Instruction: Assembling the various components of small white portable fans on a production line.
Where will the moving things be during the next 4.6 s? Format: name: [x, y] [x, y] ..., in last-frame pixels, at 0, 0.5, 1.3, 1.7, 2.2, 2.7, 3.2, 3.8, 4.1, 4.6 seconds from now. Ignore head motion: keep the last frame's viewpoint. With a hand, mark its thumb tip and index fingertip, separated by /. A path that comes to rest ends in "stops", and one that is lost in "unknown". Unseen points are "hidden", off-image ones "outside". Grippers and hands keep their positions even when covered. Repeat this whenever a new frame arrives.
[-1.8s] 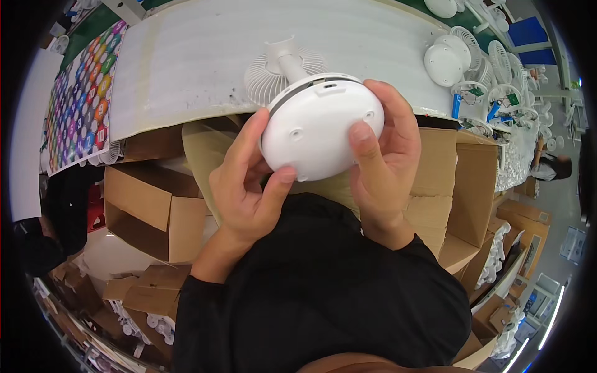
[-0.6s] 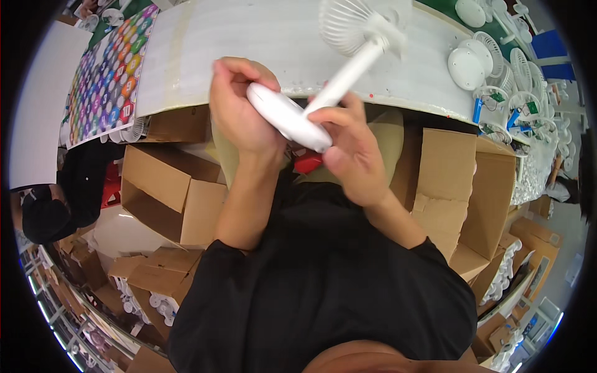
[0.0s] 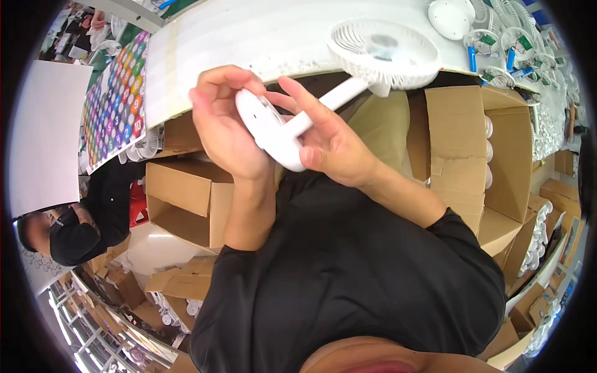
small white portable fan: [340, 95] [348, 112] [300, 104] [314, 127] [275, 136] [302, 67] outside outside stops
round white base cover: [451, 17] [451, 17] [451, 17] [451, 17] [451, 17] [451, 17] [451, 17] [451, 17] [450, 16] [425, 20]
left hand: [196, 87]/[243, 85] [213, 136]/[273, 136] [190, 110]/[246, 83] [164, 188]/[170, 140] [211, 190]/[258, 176] [249, 110]/[276, 117] [346, 29]/[357, 26] [424, 140]/[433, 143] [284, 61]/[291, 57] [286, 68]/[292, 64]
right hand: [292, 150]/[272, 82] [295, 188]/[270, 106] [290, 193]/[264, 78] [302, 213]/[267, 110] [285, 215]/[242, 127] [281, 148]/[255, 95] [310, 15]/outside outside [437, 12]/outside [419, 16]/[428, 6]

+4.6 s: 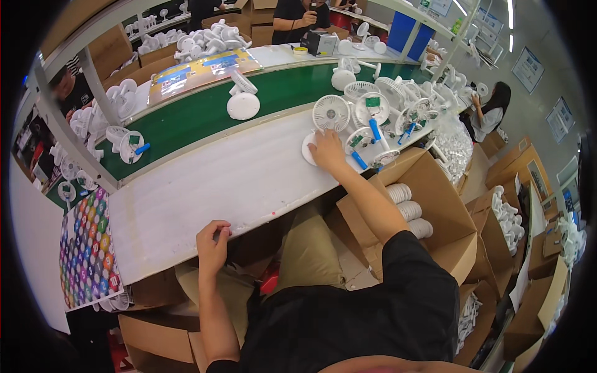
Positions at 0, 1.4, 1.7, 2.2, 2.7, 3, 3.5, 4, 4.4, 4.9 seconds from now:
small white portable fan: [128, 145] [126, 138] [145, 137] [229, 174] [252, 197] [246, 190] [255, 210] [262, 212] [259, 211] [261, 197]
blue cylindrical battery: [142, 149] hidden [160, 152] [250, 209] [269, 240] [273, 235] [272, 230] [275, 231] [270, 231] [274, 222]
left hand: [226, 232]/[229, 228] [155, 190]/[140, 185] [154, 192]/[140, 186] [174, 196]/[171, 181] [247, 200]/[232, 181] [251, 192]/[236, 174] [248, 192]/[236, 186] [245, 194]/[240, 190] [239, 194]/[238, 191] [236, 189]/[239, 188]
right hand: [311, 146]/[315, 132] [142, 147]/[133, 147] [148, 129]/[144, 129] [251, 179]/[248, 168] [266, 197]/[262, 177] [256, 187]/[249, 177] [250, 192]/[241, 185] [251, 182]/[244, 178] [251, 182]/[246, 180] [257, 163]/[246, 155]

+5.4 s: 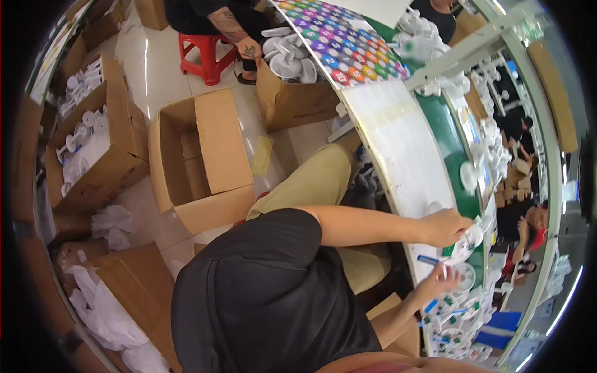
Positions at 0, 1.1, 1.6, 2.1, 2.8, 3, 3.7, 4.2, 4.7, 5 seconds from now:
small white portable fan: [461, 242] [454, 246] [440, 238] [441, 237] [441, 235] [441, 237] [445, 236] [444, 230] stops
small white portable fan: [473, 174] [473, 174] [468, 163] [427, 128] hidden hidden hidden hidden hidden hidden
blue cylindrical battery: [428, 260] [427, 268] [423, 254] [422, 253] [423, 249] [422, 249] [419, 250] [424, 255] [431, 266] [453, 241]
left hand: [458, 234]/[456, 233] [445, 248]/[451, 246] [466, 151]/[467, 148] [409, 114]/[405, 109] [367, 131]/[368, 116] [394, 206]/[403, 193] [442, 233]/[449, 212] [443, 217]/[448, 214] [443, 215]/[451, 214] [444, 220]/[453, 219]
right hand: [443, 266]/[457, 269] [453, 261]/[459, 259] [436, 252]/[441, 246] [437, 250]/[435, 245] [440, 247]/[436, 241] [438, 248]/[436, 243] [444, 249]/[448, 240] [440, 255]/[449, 240] [432, 268]/[439, 254] [454, 256]/[458, 250]

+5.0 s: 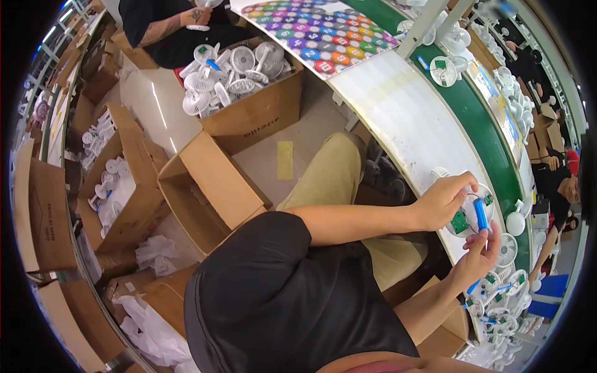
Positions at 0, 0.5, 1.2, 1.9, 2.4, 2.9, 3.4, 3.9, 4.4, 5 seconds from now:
small white portable fan: [466, 207] [473, 202] [473, 198] [481, 202] [475, 194] [465, 193] [462, 197] [466, 193] [454, 201] [450, 202]
round white base cover: [482, 249] [482, 249] [482, 249] [482, 249] [482, 249] [478, 240] [477, 256] [466, 209] [445, 217] [438, 220]
blue cylindrical battery: [480, 215] [472, 207] [473, 202] [480, 208] [474, 196] [463, 191] [461, 197] hidden hidden hidden
left hand: [463, 195]/[473, 192] [461, 186]/[473, 180] [466, 190]/[470, 184] [476, 199]/[477, 193] [471, 184]/[469, 178] [461, 173]/[464, 173] [449, 186]/[459, 165] [444, 195]/[456, 173] [431, 214]/[434, 186] [429, 209]/[430, 199]
right hand: [483, 233]/[488, 225] [478, 225]/[482, 218] [472, 216]/[476, 209] [478, 221]/[485, 211] [472, 214]/[480, 204] [478, 240]/[489, 241] [479, 268]/[493, 263] [477, 215]/[487, 204] [444, 224]/[468, 209] [443, 226]/[462, 212]

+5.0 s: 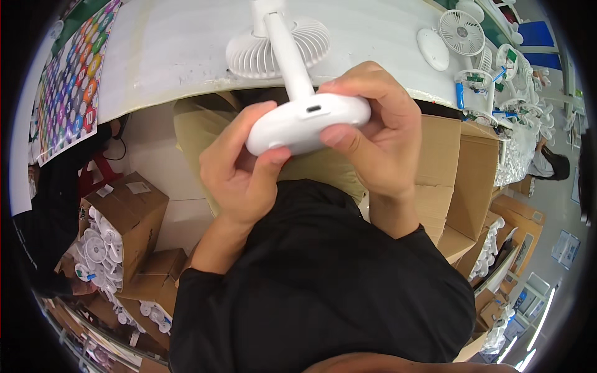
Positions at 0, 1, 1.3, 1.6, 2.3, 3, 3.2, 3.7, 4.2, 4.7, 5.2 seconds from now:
small white portable fan: [297, 84] [279, 209] [271, 248] [274, 274] [243, 294] [214, 301] [221, 260] [141, 217] [133, 308] [370, 16] [437, 5]
round white base cover: [309, 129] [227, 192] [231, 232] [231, 238] [227, 253] [249, 244] [242, 213] [199, 206] [180, 274] [331, 77] [412, 27]
left hand: [269, 140]/[270, 108] [143, 152]/[203, 131] [136, 208]/[199, 185] [134, 194]/[213, 180] [155, 202]/[224, 201] [221, 171]/[250, 189] [189, 143]/[213, 163] [146, 158]/[168, 160] [121, 220]/[150, 207] [238, 39]/[252, 39] [262, 60]/[263, 56]
right hand: [325, 130]/[333, 82] [259, 186]/[231, 116] [249, 215]/[220, 128] [253, 230]/[217, 127] [250, 251]/[214, 137] [272, 255]/[216, 159] [260, 234]/[231, 125] [235, 203]/[210, 165] [233, 257]/[170, 207] [347, 88]/[343, 60] [416, 44]/[419, 24]

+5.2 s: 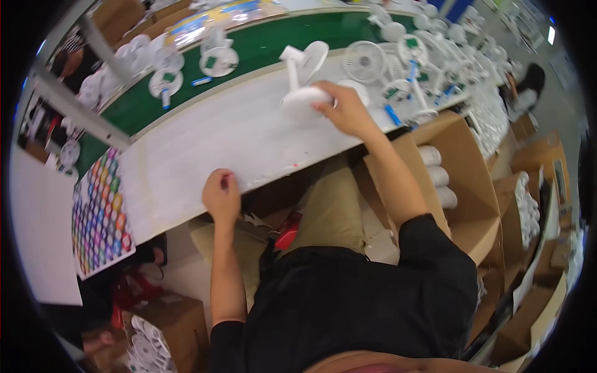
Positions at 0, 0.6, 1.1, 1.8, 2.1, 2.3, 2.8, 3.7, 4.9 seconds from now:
small white portable fan: [303, 79] [284, 35] stops
small white portable fan: [218, 58] [218, 58] [232, 69] [225, 164] [225, 168] [224, 154] [228, 161] [220, 160] [218, 175]
round white base cover: [307, 103] [295, 40] stops
round white base cover: [355, 91] [355, 91] [355, 91] [355, 91] [355, 91] [355, 91] [355, 91] [355, 91] [234, 186]
blue cylindrical battery: [201, 81] [201, 81] [231, 115] [265, 202] [263, 191] [265, 179] [247, 178] [221, 160] hidden
left hand: [230, 178]/[230, 175] [235, 179]/[235, 177] [213, 148]/[194, 129] [211, 172]/[206, 168] [201, 176]/[199, 167] [201, 177]/[197, 165] [208, 192]/[205, 180] [206, 179]/[200, 169] [215, 210]/[185, 188]
right hand: [322, 110]/[315, 92] [241, 51]/[240, 45] [234, 43]/[235, 50] [216, 163]/[208, 155] [207, 150]/[201, 145] [267, 167]/[259, 137] [266, 188]/[252, 177] [297, 110]/[294, 93] [242, 175]/[238, 140]

